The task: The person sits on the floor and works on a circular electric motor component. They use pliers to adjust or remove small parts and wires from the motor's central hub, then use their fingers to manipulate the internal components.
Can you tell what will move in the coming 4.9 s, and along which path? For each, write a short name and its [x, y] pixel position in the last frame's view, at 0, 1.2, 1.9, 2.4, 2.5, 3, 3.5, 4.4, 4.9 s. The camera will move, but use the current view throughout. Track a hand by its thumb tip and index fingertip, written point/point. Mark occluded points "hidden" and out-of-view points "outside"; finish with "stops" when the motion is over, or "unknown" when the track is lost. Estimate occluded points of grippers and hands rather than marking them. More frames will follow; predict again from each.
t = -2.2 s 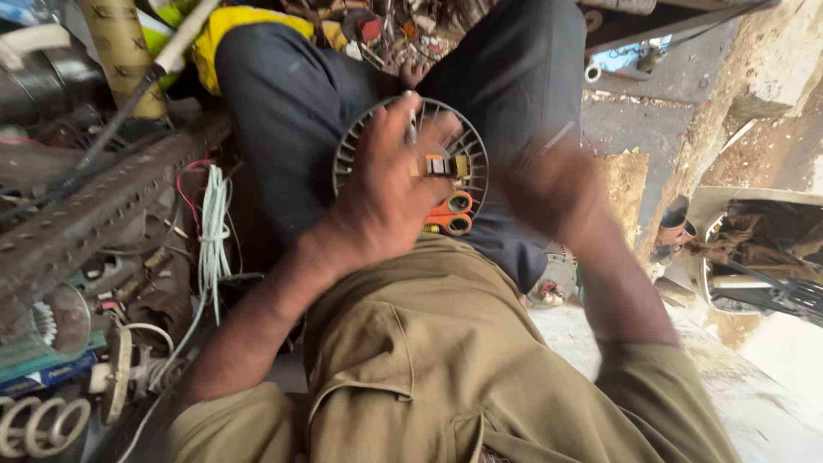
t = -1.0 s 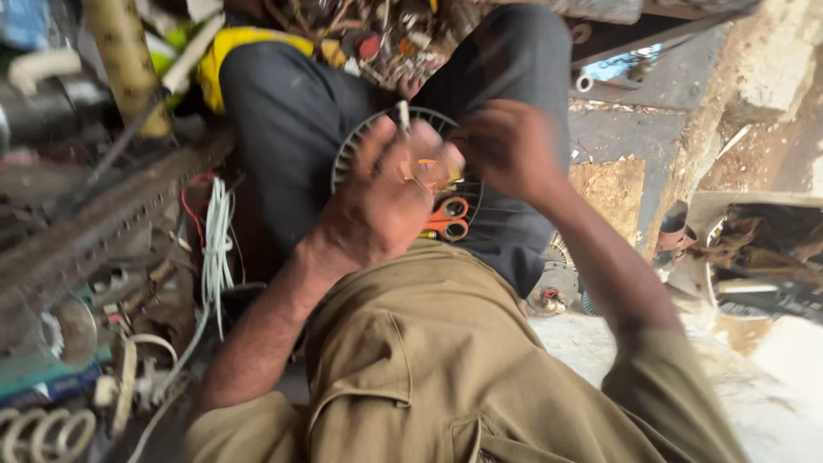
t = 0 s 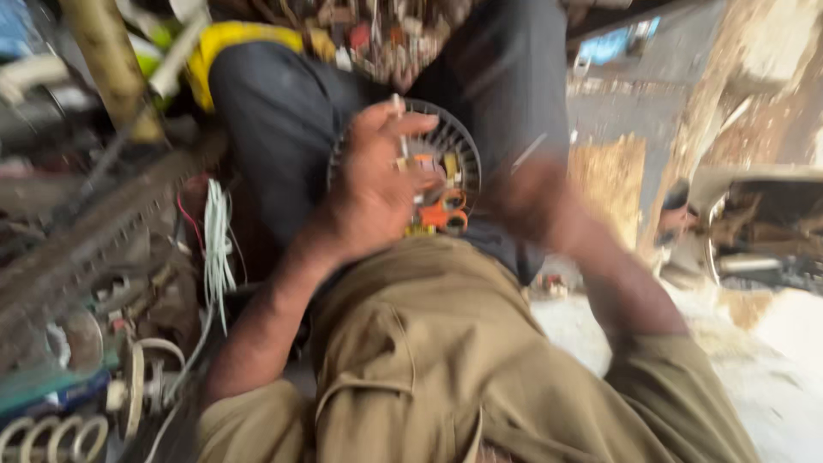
thin copper wire: hidden [502, 30] hidden hidden hidden [521, 23] [435, 107] [466, 58] [478, 56]
left hand: [419, 177]/[420, 168] [413, 183]/[416, 160] [403, 166]/[405, 154] [417, 190]/[411, 188] [406, 127]/[406, 126] [418, 129]/[412, 105] [404, 146]/[409, 137] [411, 192]/[404, 187] [408, 186]/[422, 182]
right hand: [455, 197]/[452, 188] [469, 150]/[476, 142] [434, 107]/[436, 97] [440, 142]/[448, 127] [439, 99]/[438, 95] [469, 106]/[484, 91] [471, 243]/[450, 220] [435, 131]/[451, 122] [459, 185]/[454, 181]

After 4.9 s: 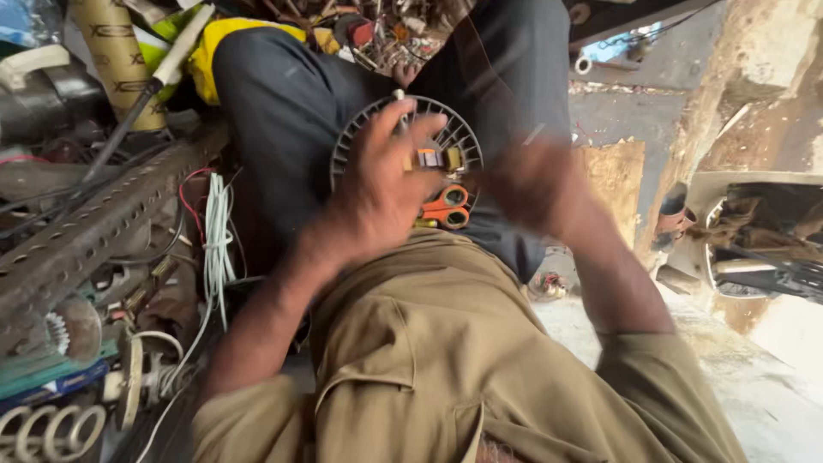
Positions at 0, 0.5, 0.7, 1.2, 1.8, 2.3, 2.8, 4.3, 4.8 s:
motor stator with copper coils and shaft: [417, 161] [412, 162] [423, 176] [426, 179] [431, 195] [435, 194] [435, 193] [433, 201] [431, 198]
orange-handled scissors: [435, 210] [435, 210] [435, 210] [485, 217] [528, 223] [485, 201] [484, 201] [476, 203] [513, 152]
thin copper wire: [482, 51] [443, 119] hidden hidden hidden [427, 67] stops
left hand: [410, 180]/[424, 177] [414, 171]/[409, 104] [421, 182]/[464, 130] [448, 204]/[443, 149] [443, 263]/[419, 154] [440, 212]/[471, 162] [439, 200]/[472, 164] [444, 209]/[451, 200] [431, 257]/[432, 157]
right hand: [460, 181]/[455, 177] [446, 70]/[458, 53] [474, 176]/[484, 130] [475, 232]/[455, 206] [530, 249]/[523, 210] [495, 230]/[472, 186] [486, 228]/[462, 185] [477, 222]/[443, 189] [515, 180]/[508, 133]

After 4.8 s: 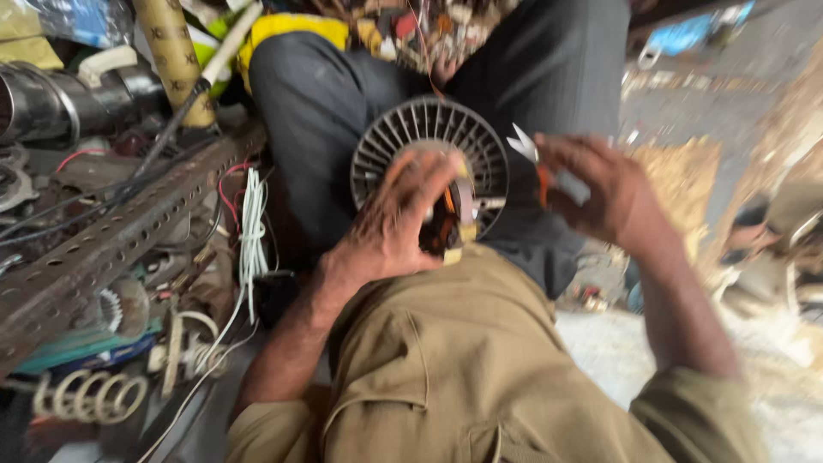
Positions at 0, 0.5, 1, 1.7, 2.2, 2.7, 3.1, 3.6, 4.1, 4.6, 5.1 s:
motor stator with copper coils and shaft: [454, 206] [455, 205] [448, 203] [454, 208] [454, 205] [443, 197] [445, 190] [445, 189] [442, 198] [438, 196] [440, 190]
orange-handled scissors: [541, 165] [531, 221] [506, 197] [490, 206] [493, 195] [526, 198] [503, 233] [514, 207] [527, 178] [533, 202] [496, 227]
left hand: [453, 264]/[455, 165] [466, 222]/[470, 159] [452, 210]/[460, 157] [457, 195]/[476, 178] [443, 210]/[430, 142] [420, 260]/[421, 162] [449, 220]/[483, 194] [449, 231]/[478, 212] [451, 249]/[429, 136] [429, 266]/[452, 178] [447, 221]/[452, 176]
right hand: [549, 189]/[542, 140] [546, 250]/[527, 203] [528, 228]/[510, 183] [503, 224]/[470, 189] [513, 209]/[480, 171] [535, 224]/[526, 176] [513, 249]/[500, 210] [498, 242]/[473, 199] [530, 202]/[530, 153] [536, 220]/[535, 178] [508, 248]/[492, 209]

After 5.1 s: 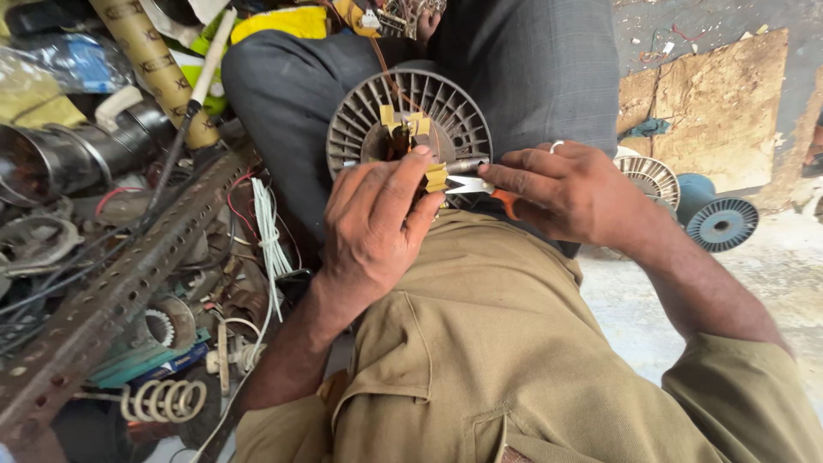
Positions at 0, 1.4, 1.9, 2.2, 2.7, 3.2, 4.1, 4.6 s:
motor stator with copper coils and shaft: [418, 165] [415, 163] [423, 167] [425, 175] [447, 176] [429, 164] [413, 159] [416, 159]
orange-handled scissors: [495, 190] [509, 176] [480, 179] [465, 163] [484, 172] [537, 110] [482, 163] [460, 174]
left hand: [436, 195]/[424, 149] [448, 175]/[457, 142] [436, 178]/[445, 165] [421, 179]/[411, 163] [451, 217]/[439, 129] [445, 204]/[434, 146] [430, 182]/[426, 173] [433, 185]/[429, 194]
right hand: [514, 209]/[486, 172] [529, 202]/[499, 155] [505, 191]/[456, 159] [494, 177]/[459, 143] [495, 202]/[466, 146] [533, 156]/[532, 86] [501, 178]/[466, 147] [495, 167]/[443, 147]

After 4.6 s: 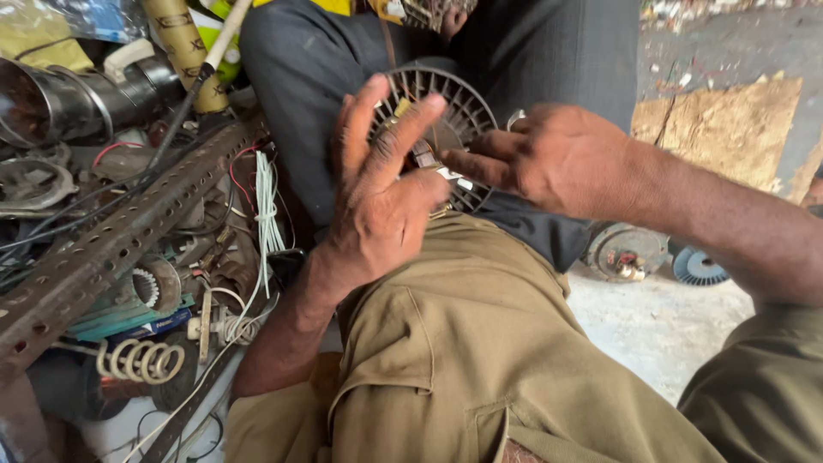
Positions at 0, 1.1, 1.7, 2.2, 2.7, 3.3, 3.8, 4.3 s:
motor stator with copper coils and shaft: [422, 157] [434, 161] [445, 166] [430, 167] [420, 152] [412, 163] [416, 156] [430, 168]
orange-handled scissors: [463, 177] [487, 164] [519, 145] [462, 168] [558, 161] [466, 177] [454, 173] [489, 167]
left hand: [435, 184]/[430, 193] [435, 165]/[421, 180] [457, 223]/[415, 102] [421, 238]/[370, 125] [438, 189]/[413, 160] [429, 182]/[423, 177] [430, 194]/[419, 191] [426, 166]/[413, 172]
right hand: [498, 175]/[450, 148] [508, 179]/[461, 145] [525, 175]/[507, 122] [506, 189]/[439, 140] [566, 193]/[556, 138] [487, 191]/[455, 152] [506, 177]/[457, 149] [509, 189]/[468, 145]

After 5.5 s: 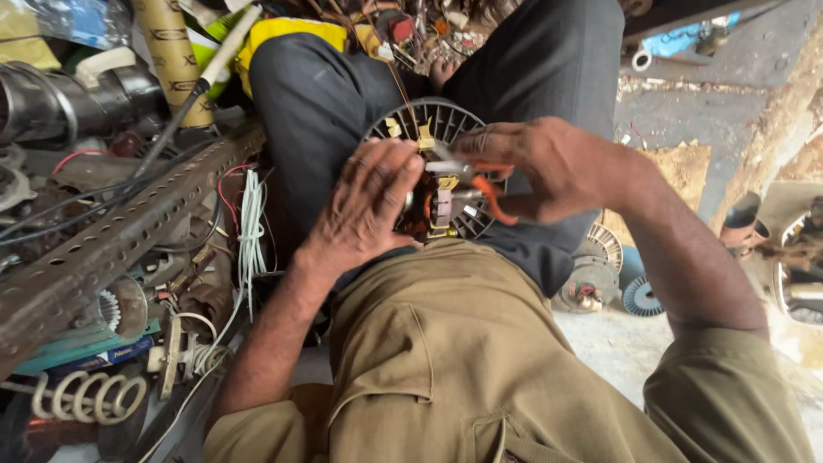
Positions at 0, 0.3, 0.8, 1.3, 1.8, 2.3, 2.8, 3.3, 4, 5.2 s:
orange-handled scissors: [472, 175] [528, 147] [489, 223] [498, 216] [465, 205] [488, 206] [493, 189] [486, 196] [551, 151] [487, 205]
thin copper wire: [400, 87] [400, 87] [493, 49] [450, 158] [450, 158] hidden hidden hidden hidden hidden
left hand: [419, 248]/[412, 166] [451, 248]/[398, 135] [492, 98]/[499, 90] [436, 210]/[423, 190] [428, 204]/[432, 198] [409, 197]/[402, 185] [445, 181]/[437, 178] [446, 180]/[436, 186] [444, 239]/[443, 160] [462, 185]/[445, 191]
right hand: [500, 202]/[455, 151] [537, 183]/[521, 127] [516, 250]/[468, 209] [518, 243]/[493, 197] [484, 222]/[456, 181] [508, 230]/[480, 185] [515, 212]/[479, 169] [506, 210]/[468, 178] [548, 172]/[556, 125] [508, 230]/[474, 185]

